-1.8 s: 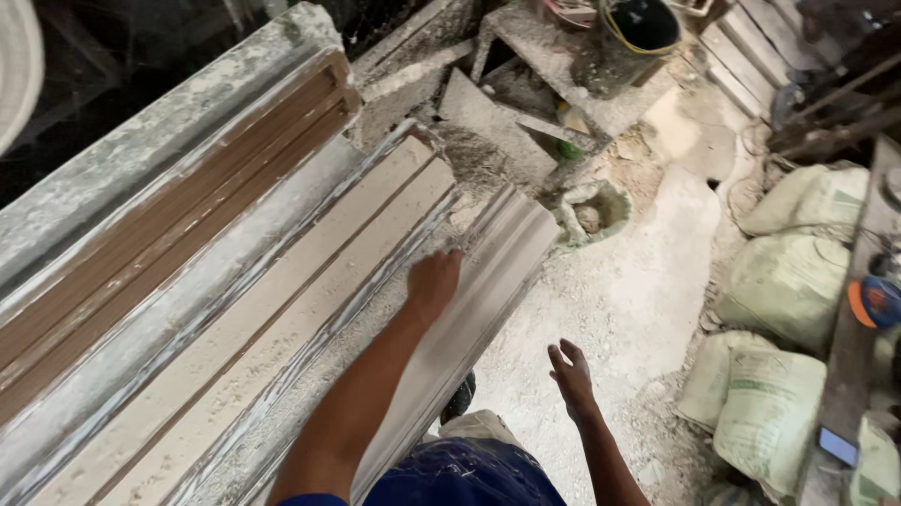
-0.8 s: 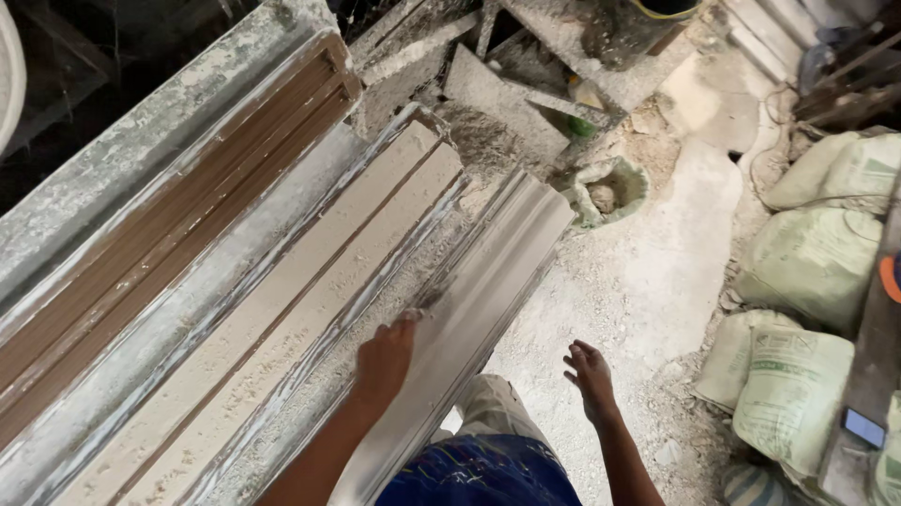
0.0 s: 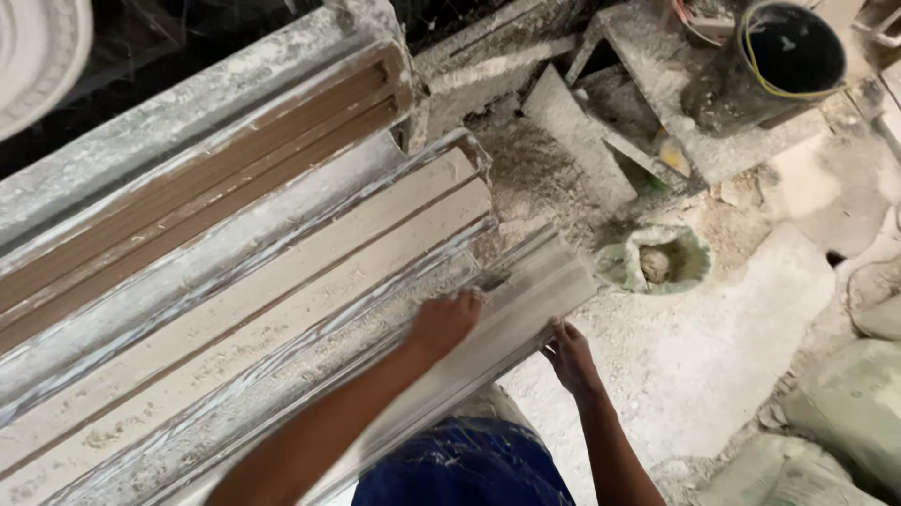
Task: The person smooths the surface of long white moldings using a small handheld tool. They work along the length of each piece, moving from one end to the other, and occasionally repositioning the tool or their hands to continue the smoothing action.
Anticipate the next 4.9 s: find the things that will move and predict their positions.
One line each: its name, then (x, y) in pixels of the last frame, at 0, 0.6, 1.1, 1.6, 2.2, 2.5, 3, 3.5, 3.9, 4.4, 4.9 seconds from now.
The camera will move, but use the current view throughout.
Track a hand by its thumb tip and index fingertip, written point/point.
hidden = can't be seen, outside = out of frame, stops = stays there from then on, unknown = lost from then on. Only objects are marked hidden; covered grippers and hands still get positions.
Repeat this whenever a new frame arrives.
small metal putty knife: (486, 284) (486, 291) (493, 274) (497, 276) (518, 267) (514, 263) (528, 255) (534, 249) (508, 251) (434, 299) (456, 284)
left hand: (462, 314)/(467, 300) (464, 314)/(474, 294) (469, 307)/(477, 281) (468, 315)/(478, 289) (490, 296)/(500, 274) (499, 292)/(499, 272) (513, 282)/(509, 268) (527, 273)/(525, 269) (499, 274)/(497, 276) (424, 327)/(415, 323) (443, 309)/(434, 294)
right hand: (557, 321)/(545, 325) (551, 321)/(545, 323) (544, 318)/(540, 320) (543, 319)/(538, 320) (542, 322)/(539, 323) (543, 320)/(538, 321) (541, 320)/(541, 317) (543, 320)/(540, 318) (538, 320)/(537, 319) (532, 328)/(534, 323) (531, 327)/(535, 325)

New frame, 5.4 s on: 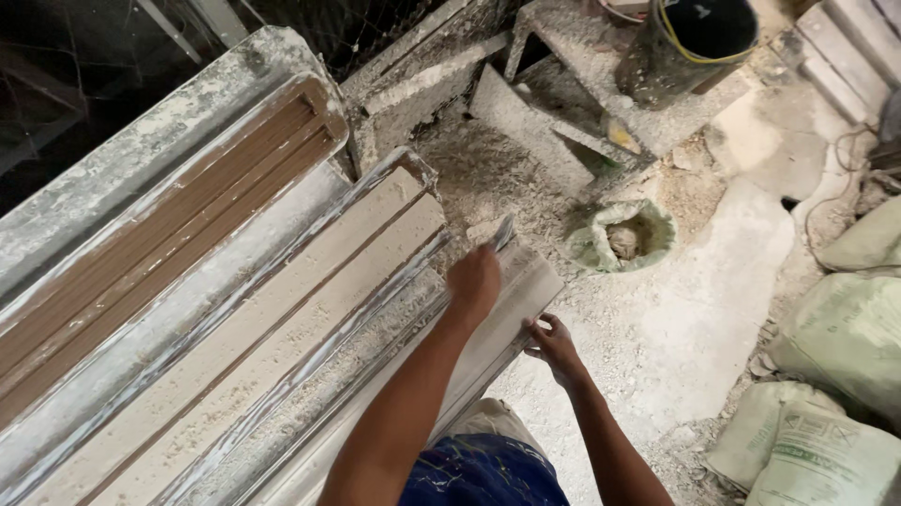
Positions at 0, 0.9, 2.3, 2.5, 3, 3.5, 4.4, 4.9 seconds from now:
small metal putty knife: (500, 235) (439, 296) (422, 167) (408, 180) (391, 170) (369, 157) (390, 242) (401, 283)
left hand: (488, 255)/(486, 259) (432, 324)/(420, 319) (412, 181)/(425, 180) (393, 195)/(405, 196) (393, 168)/(392, 158) (369, 183)/(368, 185) (379, 175)/(376, 180) (404, 324)/(384, 304)
right hand: (529, 321)/(534, 316) (528, 321)/(532, 318) (508, 330)/(517, 327) (496, 332)/(504, 331) (493, 331)/(506, 329) (497, 323)/(507, 320) (490, 329)/(502, 323) (491, 313)/(497, 314)

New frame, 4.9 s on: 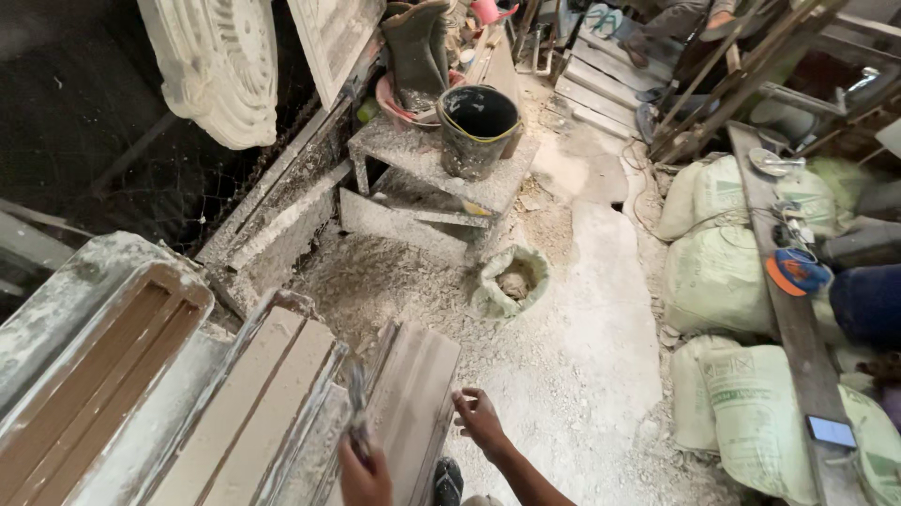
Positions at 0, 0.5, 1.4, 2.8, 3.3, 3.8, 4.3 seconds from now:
small metal putty knife: (356, 401) (377, 454) outside outside outside outside outside
left hand: (371, 441)/(345, 428) (374, 502)/(374, 482) outside outside outside outside outside
right hand: (455, 395)/(464, 392) (529, 501)/(523, 500) outside outside outside outside outside

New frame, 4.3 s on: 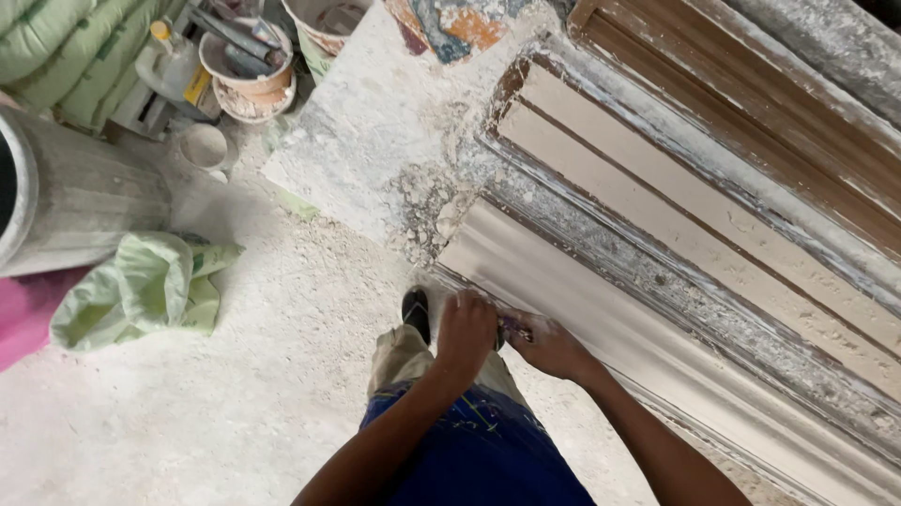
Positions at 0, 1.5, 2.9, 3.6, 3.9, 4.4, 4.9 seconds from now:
small metal putty knife: (510, 325) (486, 279) (431, 219) (449, 281) (425, 267) (454, 294) (458, 298)
left hand: (473, 310)/(468, 295) (390, 313)/(381, 285) (394, 205)/(417, 203) (406, 266)/(420, 262) (384, 254)/(403, 251) (400, 277)/(421, 278) (410, 280)/(434, 280)
right hand: (487, 322)/(479, 293) (500, 295)/(496, 282) (520, 370)/(522, 358) (442, 311)/(471, 312) (441, 314)/(470, 315) (432, 316)/(467, 315) (431, 313)/(451, 305)

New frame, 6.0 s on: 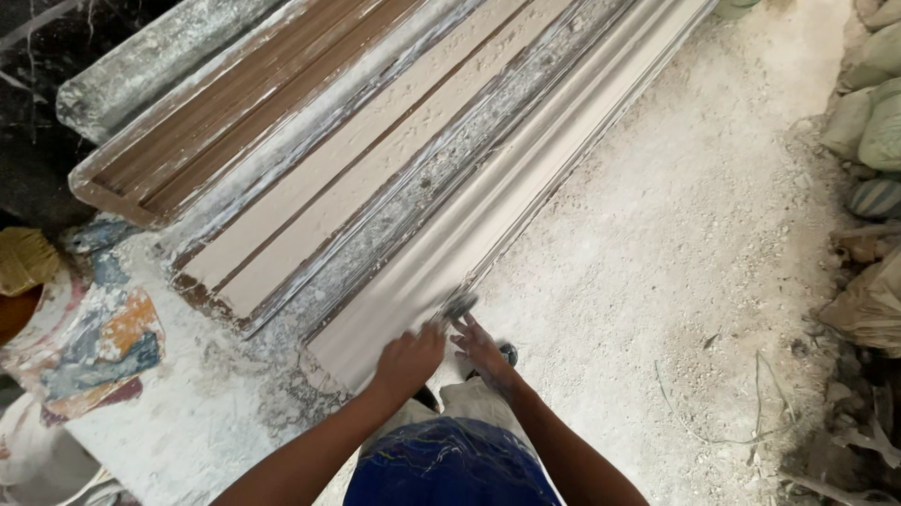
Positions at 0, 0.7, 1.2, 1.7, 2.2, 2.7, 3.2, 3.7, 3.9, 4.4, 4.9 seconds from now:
small metal putty knife: (458, 306) (404, 342) (448, 302) (469, 287) (467, 286) (456, 301) (448, 304) (440, 325) (415, 360) (455, 286) (479, 277)
left hand: (426, 348)/(434, 329) (392, 362)/(399, 342) (426, 338)/(433, 318) (450, 314)/(455, 302) (444, 313)/(451, 298) (439, 328)/(444, 311) (431, 329)/(435, 315) (416, 355)/(425, 338) (393, 388)/(400, 369) (443, 312)/(447, 297) (454, 298)/(464, 291)
right hand: (460, 335)/(464, 312) (472, 325)/(470, 313) (478, 317)/(481, 300) (481, 315)/(497, 293) (485, 306)/(488, 289) (477, 312)/(483, 293) (478, 312)/(481, 296) (471, 320)/(481, 300) (473, 324)/(476, 307) (486, 311)/(490, 294) (503, 283)/(516, 262)

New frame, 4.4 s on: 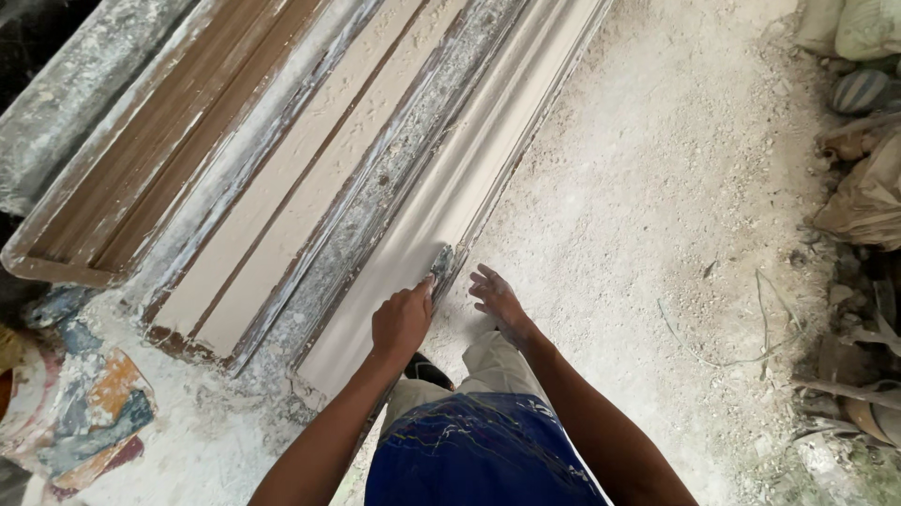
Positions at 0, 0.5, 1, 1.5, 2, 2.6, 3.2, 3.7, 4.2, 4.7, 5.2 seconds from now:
small metal putty knife: (441, 266) (463, 254) (463, 253) (468, 276) (467, 275) (472, 258) (473, 252) (472, 253) (458, 255) (466, 241) (487, 221)
left hand: (431, 294)/(434, 278) (439, 279)/(450, 270) (442, 274)/(442, 274) (440, 321)/(449, 293) (448, 308)/(449, 291) (449, 298)/(450, 278) (450, 290)/(451, 271) (460, 284)/(458, 267) (441, 279)/(441, 262) (453, 261)/(452, 254) (470, 246)/(469, 238)
right hand: (479, 287)/(483, 268) (493, 256)/(506, 232) (495, 257)/(499, 234) (506, 245)/(504, 232) (501, 249)/(504, 228) (492, 257)/(497, 233) (486, 260)/(488, 241) (487, 262)/(488, 246) (506, 247)/(510, 224) (504, 245)/(501, 228) (504, 252)/(499, 235)

